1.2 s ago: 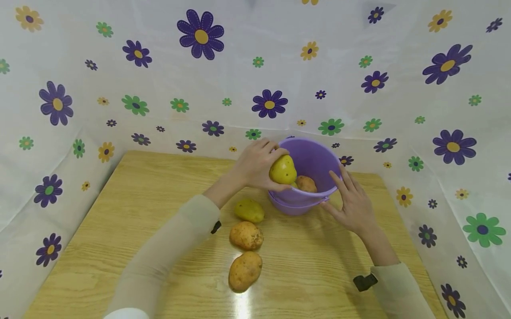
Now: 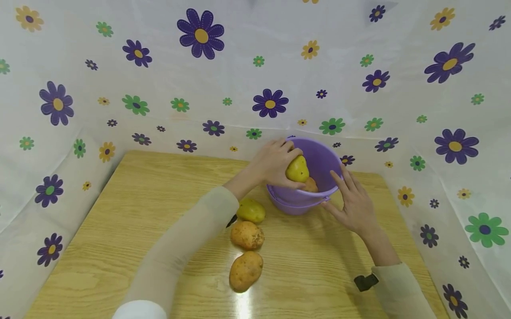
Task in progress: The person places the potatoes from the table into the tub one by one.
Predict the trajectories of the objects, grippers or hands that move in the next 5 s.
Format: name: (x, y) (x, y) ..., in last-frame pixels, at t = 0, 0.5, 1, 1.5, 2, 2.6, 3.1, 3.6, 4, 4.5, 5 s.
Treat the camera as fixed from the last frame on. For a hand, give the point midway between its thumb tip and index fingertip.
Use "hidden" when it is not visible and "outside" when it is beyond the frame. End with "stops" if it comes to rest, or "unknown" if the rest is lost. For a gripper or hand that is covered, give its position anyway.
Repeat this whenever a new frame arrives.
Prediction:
round yellow-green potato: (297, 169) (304, 170) (303, 170) (307, 186) stops
left hand: (302, 170) (308, 171) (308, 170) (311, 169) (308, 171) (301, 173) (293, 179) (279, 181) (267, 188) (263, 198) (262, 206)

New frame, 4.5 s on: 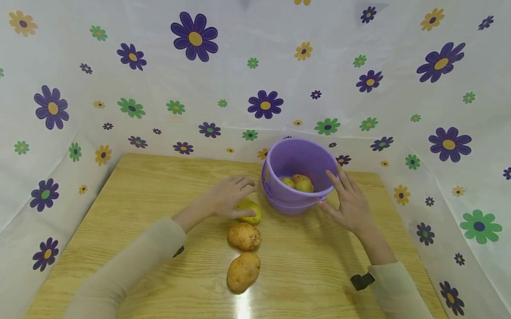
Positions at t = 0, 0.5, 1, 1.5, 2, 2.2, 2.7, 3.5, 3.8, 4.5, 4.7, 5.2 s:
oval yellow-green potato: (248, 212) (248, 212) (249, 213) (249, 212) (247, 210) (248, 210) (248, 209) (245, 206) (243, 207) (245, 199) (247, 194) (249, 191)
left hand: (260, 199) (258, 207) (257, 209) (255, 208) (254, 205) (254, 206) (255, 207) (250, 206) (248, 206) (250, 198) (252, 194) (254, 191)

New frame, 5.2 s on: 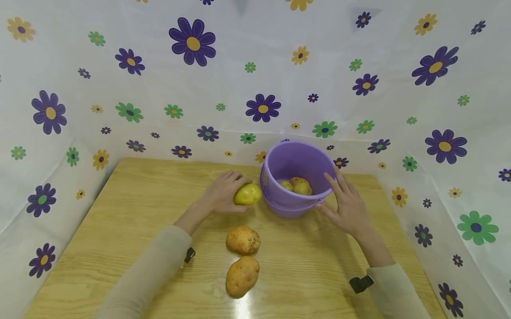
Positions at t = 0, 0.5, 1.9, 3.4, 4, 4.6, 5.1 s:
oval yellow-green potato: (248, 194) (248, 189) (260, 173) (287, 169) (291, 168) (293, 168) (296, 169)
left hand: (252, 194) (254, 188) (265, 173) (291, 169) (295, 169) stops

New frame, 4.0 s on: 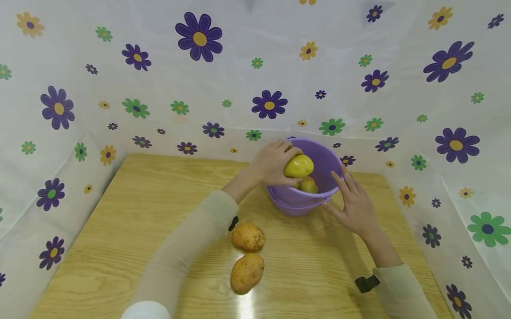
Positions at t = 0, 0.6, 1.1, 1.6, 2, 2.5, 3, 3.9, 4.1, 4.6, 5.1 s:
oval yellow-green potato: (298, 167) (300, 166) (302, 167) (302, 167) (288, 173) stops
left hand: (301, 167) (301, 167) (304, 169) (304, 169) (306, 165) (307, 169) (300, 173) (292, 185) (287, 189) (279, 204) (273, 216)

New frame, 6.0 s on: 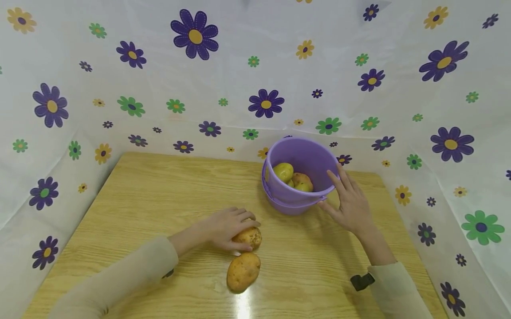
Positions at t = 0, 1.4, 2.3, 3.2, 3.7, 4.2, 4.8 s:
brown potato with dark speckles: (246, 237) (244, 233) (248, 221) (261, 203) (274, 198) (287, 196) (299, 180)
left hand: (258, 233) (251, 231) (255, 219) (268, 201) (281, 198) (294, 195) (305, 181)

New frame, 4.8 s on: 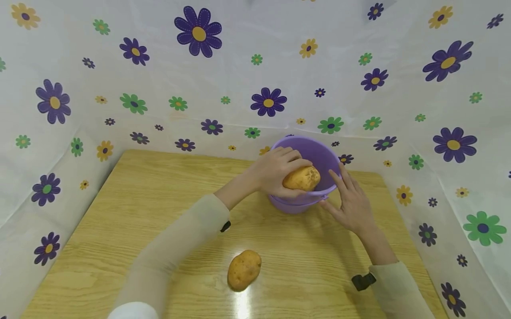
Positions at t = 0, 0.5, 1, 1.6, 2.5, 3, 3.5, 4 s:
brown potato with dark speckles: (302, 179) (308, 170) (312, 171) (312, 169) (311, 173) stops
left hand: (307, 179) (313, 171) (315, 171) (314, 169) (317, 166) (312, 163) (302, 162) (296, 167)

